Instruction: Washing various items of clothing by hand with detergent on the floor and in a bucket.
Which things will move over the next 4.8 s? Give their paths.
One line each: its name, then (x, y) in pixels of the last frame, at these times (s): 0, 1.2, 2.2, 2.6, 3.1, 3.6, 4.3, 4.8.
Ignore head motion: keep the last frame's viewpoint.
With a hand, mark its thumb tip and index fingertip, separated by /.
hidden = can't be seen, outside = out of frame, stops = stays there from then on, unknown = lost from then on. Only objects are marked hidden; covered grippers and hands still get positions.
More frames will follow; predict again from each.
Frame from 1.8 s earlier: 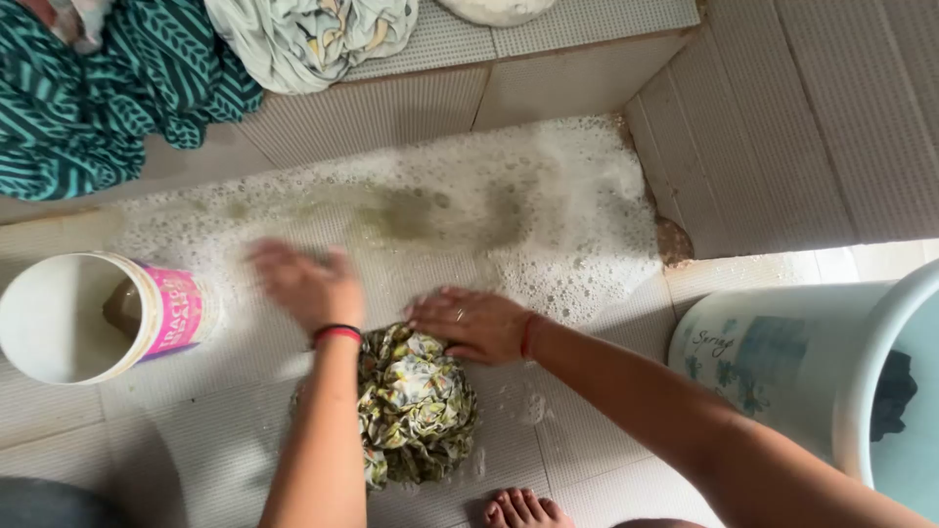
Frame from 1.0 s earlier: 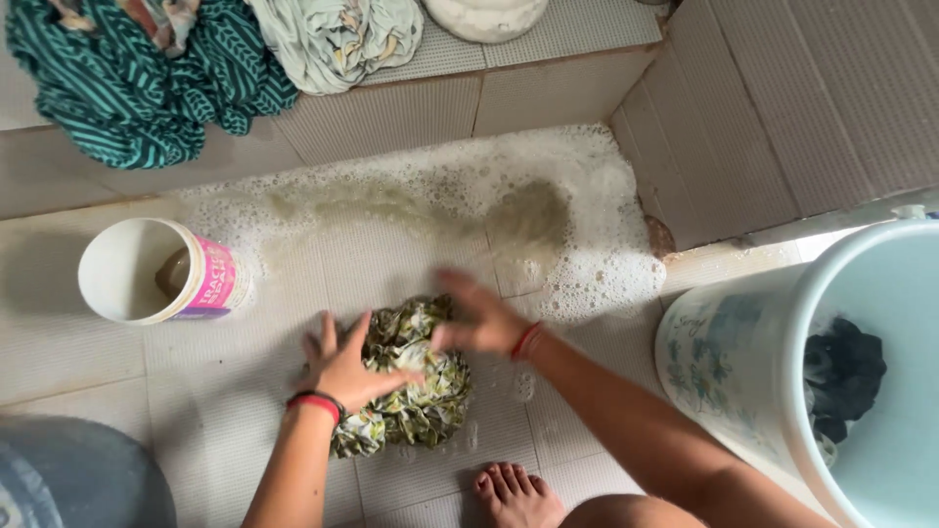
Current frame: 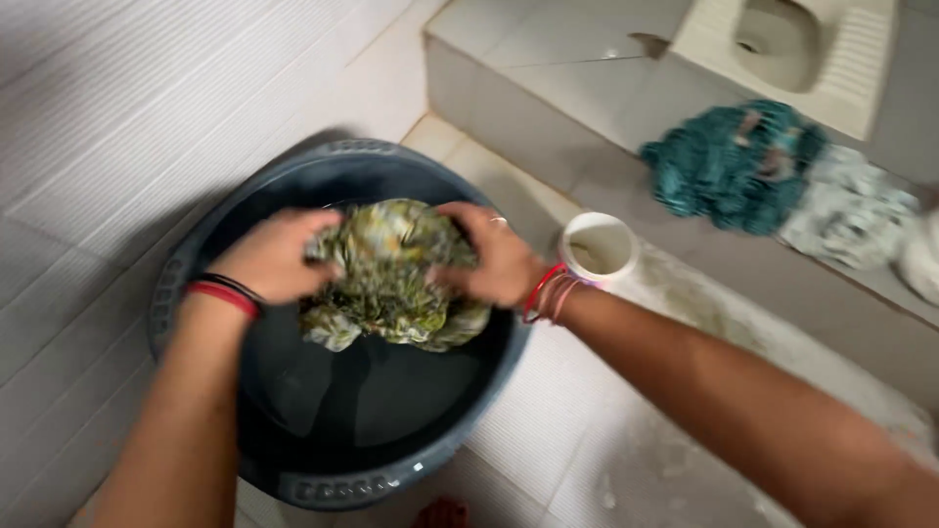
green and white floral garment: (393, 276) (380, 324) (385, 361) (360, 317) (370, 310) (405, 354) (379, 337) (400, 330)
left hand: (349, 273)/(349, 212) (356, 275)/(365, 237) (358, 321)/(356, 304) (356, 257)/(337, 203) (399, 311)/(424, 283) (384, 352)/(384, 319) (406, 304)/(417, 254) (380, 321)/(379, 310)
right hand: (436, 261)/(444, 210) (406, 281)/(403, 225) (424, 335)/(399, 312) (394, 280)/(374, 227) (413, 353)/(421, 298) (407, 340)/(436, 329) (429, 355)/(435, 316) (416, 289)/(403, 246)

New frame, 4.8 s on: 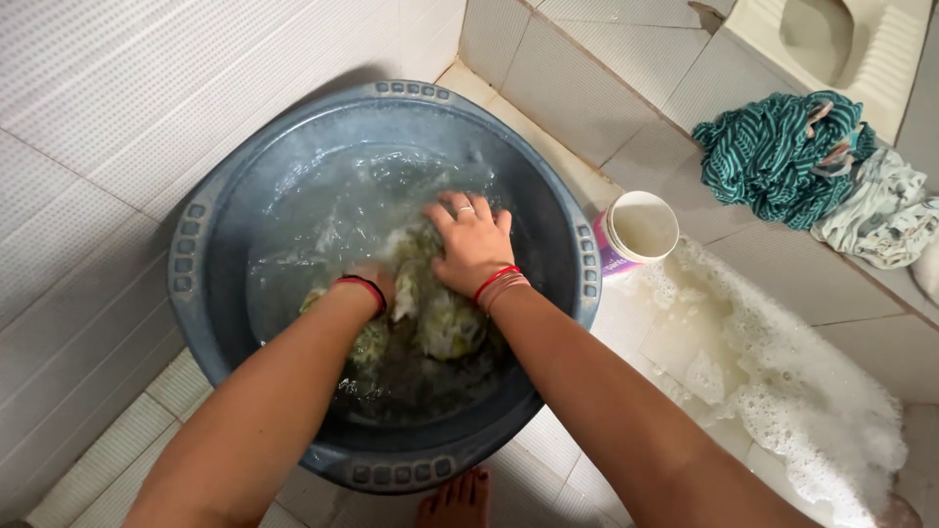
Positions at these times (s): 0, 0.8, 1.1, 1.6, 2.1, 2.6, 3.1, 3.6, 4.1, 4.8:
green and white floral garment: (415, 305) (408, 277) (389, 295) (368, 273) (388, 298) (406, 271) (415, 261) (444, 238) (436, 235) (461, 229)
left hand: (382, 291)/(380, 278) (398, 285)/(397, 243) (408, 311)/(384, 287) (406, 277)/(372, 265) (380, 286)/(373, 280) (378, 273)/(378, 275) (408, 260)/(403, 259) (424, 217)/(419, 228) (370, 186)/(410, 191) (496, 304)/(492, 237)
right hand: (440, 262)/(428, 211) (452, 343)/(458, 334) (447, 282)/(456, 247) (437, 336)/(440, 281) (457, 307)/(453, 304) (449, 295)/(454, 229) (453, 240)/(442, 250) (459, 210)/(437, 220) (468, 201)/(433, 201) (510, 172)/(444, 176)

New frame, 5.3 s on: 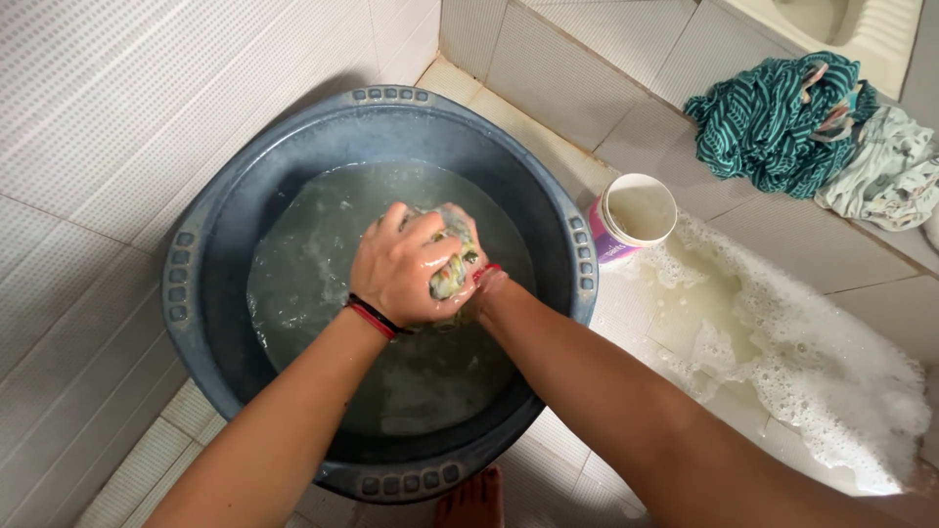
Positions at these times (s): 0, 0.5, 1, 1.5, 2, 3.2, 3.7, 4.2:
green and white floral garment: (445, 261) (450, 236) (376, 264) (434, 258) (443, 269) (838, 116) (905, 104) (868, 121)
left hand: (468, 278)/(458, 255) (362, 209)/(350, 161) (292, 201)/(364, 190) (451, 265)/(406, 191) (440, 240)/(423, 217) (776, 133)/(787, 123) (665, 186)/(673, 187) (611, 211)/(610, 213)
right hand: (444, 205)/(411, 211) (454, 210)/(424, 215) (430, 218)/(408, 199) (441, 199)/(411, 210) (459, 223)/(436, 230) (820, 121)/(851, 135) (807, 104)/(867, 83) (627, 157)/(612, 167)

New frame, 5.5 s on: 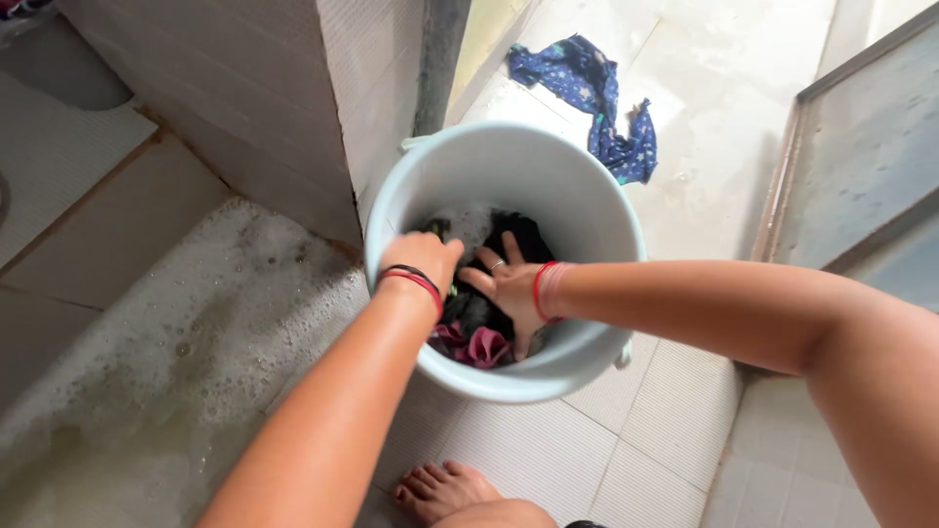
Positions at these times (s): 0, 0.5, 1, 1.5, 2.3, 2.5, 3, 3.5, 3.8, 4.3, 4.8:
light blue plastic bucket: (506, 261) (506, 261) (524, 257) (497, 249) (481, 267) (484, 268) (487, 264) (492, 262) (488, 263) (497, 256) (483, 267)
small black garment: (516, 242) (516, 242) (516, 242) (516, 242) (516, 242) (516, 242) (481, 254) (492, 262) (484, 255) (497, 254) (476, 178)
left hand: (440, 278)/(442, 262) (456, 284)/(456, 277) (450, 299)/(445, 304) (462, 305)/(463, 309) (430, 315)/(425, 314) (424, 320)/(418, 320) (416, 324)/(409, 326) (420, 317)/(413, 313) (417, 316)/(412, 313) (425, 312)/(420, 308) (476, 285)/(467, 274)
right hand: (532, 356)/(459, 274) (507, 329)/(491, 317) (496, 315)/(468, 289) (529, 333)/(530, 325) (553, 267)/(519, 270) (533, 277)/(503, 253) (511, 271)/(493, 210) (518, 268)/(503, 248) (526, 284)/(508, 224) (522, 262)/(517, 251) (486, 189)/(476, 175)

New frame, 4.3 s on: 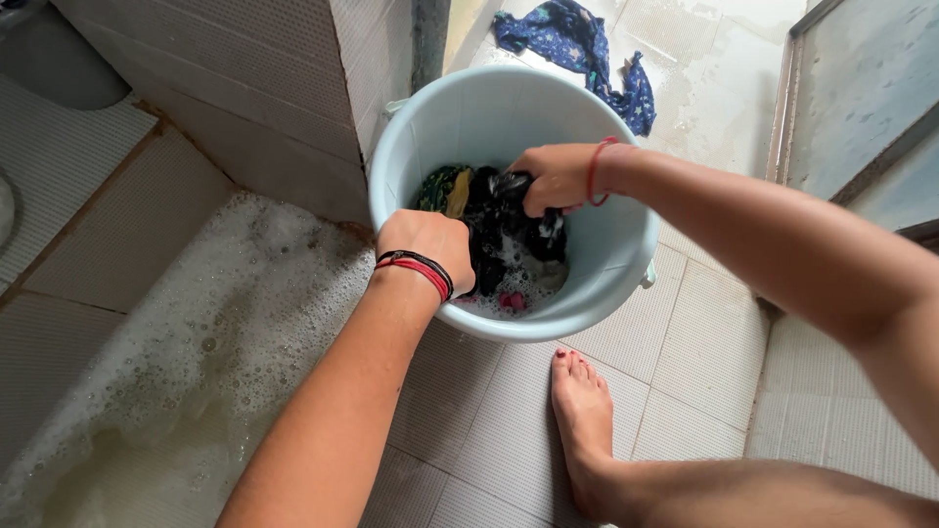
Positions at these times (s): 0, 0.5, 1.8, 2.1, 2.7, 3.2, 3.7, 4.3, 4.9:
light blue plastic bucket: (512, 204) (498, 220) stops
mustard yellow cloth: (458, 192) hidden hidden hidden hidden hidden hidden hidden (518, 130)
small black garment: (511, 205) (484, 113) (427, 177) (429, 179) (445, 164) (464, 166) (464, 166) (464, 166) hidden
large black garment: hidden (521, 230) (484, 230) (530, 225) (483, 225) stops
dark green patterned cloth: (436, 189) (436, 189) (436, 189) (436, 189) (435, 285) (504, 179) (534, 213) (474, 278) (474, 278)
left hand: (444, 273)/(438, 271) (492, 242)/(481, 233) (447, 181)/(430, 151) (457, 188)/(432, 151) (441, 190)/(419, 127) (451, 218)/(452, 155) (464, 233)/(463, 203) (432, 201)/(453, 184) (416, 138)/(453, 144)
right hand: (538, 212)/(530, 204) (496, 121)/(483, 111) (525, 240)/(520, 198) (561, 215)/(547, 207) (449, 301)/(422, 270) (528, 167)/(485, 159) (558, 188)/(545, 207) (406, 259)/(398, 258) (575, 106)/(505, 71)

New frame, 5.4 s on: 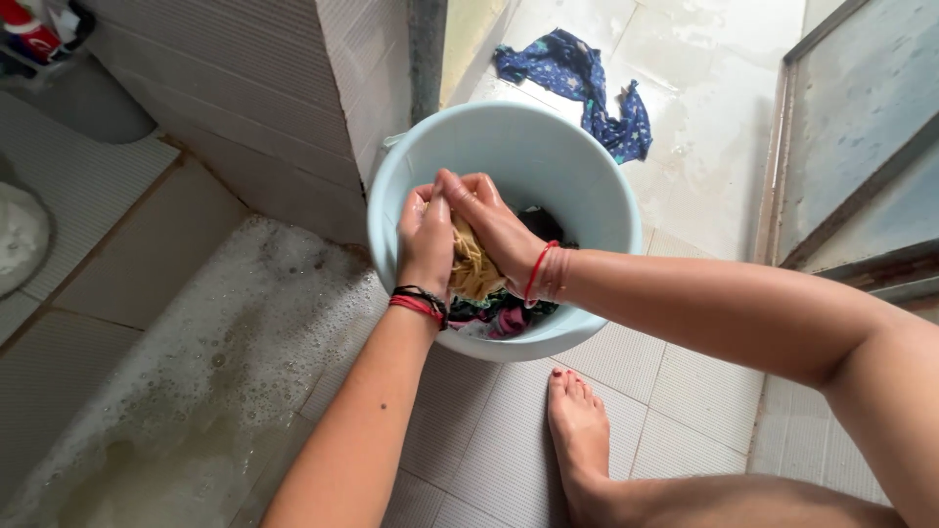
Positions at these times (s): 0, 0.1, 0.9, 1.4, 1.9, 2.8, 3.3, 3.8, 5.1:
mustard yellow cloth: (469, 257) (470, 260) (268, 391) (243, 459) (243, 468) (213, 440) (210, 443) (207, 445) (218, 479)
left hand: (442, 175)/(452, 184) (436, 171)/(455, 189) (238, 394)/(226, 352) (248, 474)/(231, 467) (238, 474)/(230, 452) (230, 458)/(203, 423) (233, 456)/(206, 429) (214, 455)/(199, 438) (219, 485)/(207, 470)
right hand: (449, 181)/(442, 198) (455, 181)/(442, 199) (237, 418)/(224, 361) (229, 465)/(231, 449) (232, 456)/(232, 432) (196, 438)/(202, 427) (187, 439)/(201, 427) (184, 437)/(205, 427) (215, 475)/(218, 455)

